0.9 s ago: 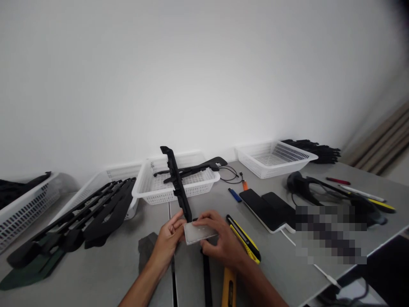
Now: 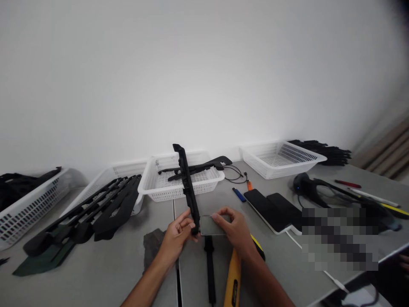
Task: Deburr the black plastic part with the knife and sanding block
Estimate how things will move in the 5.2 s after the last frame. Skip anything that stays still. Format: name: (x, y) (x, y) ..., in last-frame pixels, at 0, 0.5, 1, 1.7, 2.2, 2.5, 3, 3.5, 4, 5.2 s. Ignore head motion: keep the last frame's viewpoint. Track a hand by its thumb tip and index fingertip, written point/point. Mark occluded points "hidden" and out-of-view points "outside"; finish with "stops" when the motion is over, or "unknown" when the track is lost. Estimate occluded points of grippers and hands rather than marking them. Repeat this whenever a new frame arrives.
long black plastic part: (189, 188) (190, 188) (190, 188) (196, 193) (196, 197) (197, 199) (199, 204) (198, 207) (195, 211) (199, 223)
left hand: (196, 223)/(194, 206) (198, 225)/(196, 209) (199, 227)/(197, 212) (201, 229)/(198, 216) (202, 231)/(203, 226) (202, 232)/(203, 231) (207, 239)/(211, 229) (209, 245)/(213, 231) (209, 246)/(211, 234) (193, 222)/(207, 225)

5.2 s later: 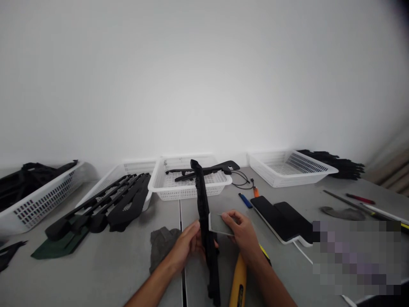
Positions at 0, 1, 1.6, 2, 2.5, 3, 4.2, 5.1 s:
long black plastic part: (206, 223) (208, 220) (207, 219) (205, 219) (205, 217) (203, 216) (198, 201) (201, 200)
gray sanding block: (221, 224) (217, 228) (215, 233) (217, 231) (217, 236) (217, 239) (215, 238) (220, 226)
left hand: (201, 222)/(214, 226) (205, 228)/(215, 229) (211, 241)/(218, 243) (204, 231)/(213, 236) (204, 228)/(214, 230) (203, 225)/(209, 232) (200, 220)/(203, 216) (209, 232)/(215, 228)
right hand: (221, 213)/(223, 222) (217, 216)/(220, 225) (215, 220)/(217, 229) (217, 217)/(220, 226) (215, 223)/(219, 231) (216, 224)/(223, 232) (214, 223)/(220, 231) (220, 215)/(223, 224)

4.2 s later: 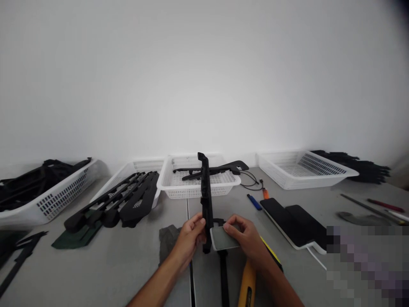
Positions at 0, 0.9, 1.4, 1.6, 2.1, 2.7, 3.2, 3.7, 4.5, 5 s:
long black plastic part: (206, 200) (209, 199) (208, 197) (208, 194) (210, 193) (210, 191) (209, 190) (209, 189) stops
gray sanding block: (224, 238) (229, 227) (226, 228) (226, 228) (228, 226) (230, 224) (224, 236) (224, 218) (226, 227) (231, 226)
left hand: (208, 219)/(212, 216) (218, 232)/(223, 228) (220, 232)/(222, 224) (219, 230)/(220, 227) (218, 232)/(216, 237) (216, 229)/(218, 234) (216, 227)/(218, 234) (216, 229)/(216, 233) (213, 224)/(215, 227) (212, 224)/(213, 228)
right hand: (223, 224)/(228, 231) (229, 215)/(232, 224) (227, 217)/(230, 226) (228, 215)/(231, 225) (230, 215)/(232, 222) (232, 215)/(234, 223) (225, 222)/(229, 231) (230, 219)/(230, 217) (231, 238)/(228, 229) (233, 228)/(230, 226)

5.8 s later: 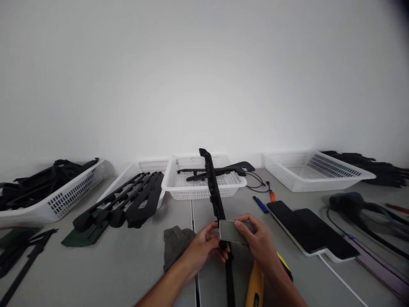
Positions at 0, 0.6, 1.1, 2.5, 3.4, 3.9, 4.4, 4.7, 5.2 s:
long black plastic part: (215, 194) (216, 197) (217, 201) (220, 213) (218, 219) (220, 228) (220, 223) stops
left hand: (225, 239)/(225, 230) (225, 240)/(225, 227) (223, 232)/(226, 234) (231, 251)/(233, 233) (220, 234)/(231, 245) (214, 223)/(231, 243) (220, 231)/(228, 237) stops

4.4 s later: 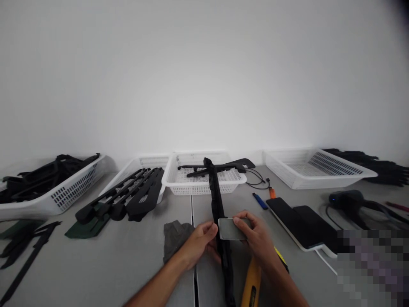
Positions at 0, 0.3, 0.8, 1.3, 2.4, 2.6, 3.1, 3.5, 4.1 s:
left hand: (218, 226)/(226, 231) (220, 227)/(226, 231) (219, 227)/(228, 230) (219, 225)/(228, 232) (218, 225)/(225, 234) (219, 226)/(225, 232) (213, 219)/(221, 227) (218, 224)/(224, 229) (210, 215)/(217, 220)

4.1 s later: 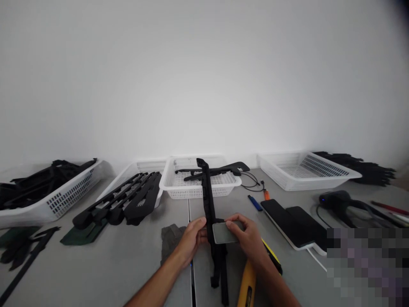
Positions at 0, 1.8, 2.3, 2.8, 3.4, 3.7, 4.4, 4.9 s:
long black plastic part: (210, 215) (200, 233) (199, 234) (201, 230) (199, 240) (199, 237) (198, 243) (199, 239)
gray sanding block: (226, 233) (231, 210) stops
yellow-orange rotary deburring tool: (247, 286) hidden hidden outside (219, 264) (215, 240) (217, 253) (219, 253)
left hand: (207, 217)/(214, 222) (196, 241)/(203, 241) (195, 240)/(202, 240) (196, 240)/(207, 250) (195, 240)/(204, 257) (195, 239)/(207, 247) (195, 240)/(206, 249) (194, 240)/(204, 245)

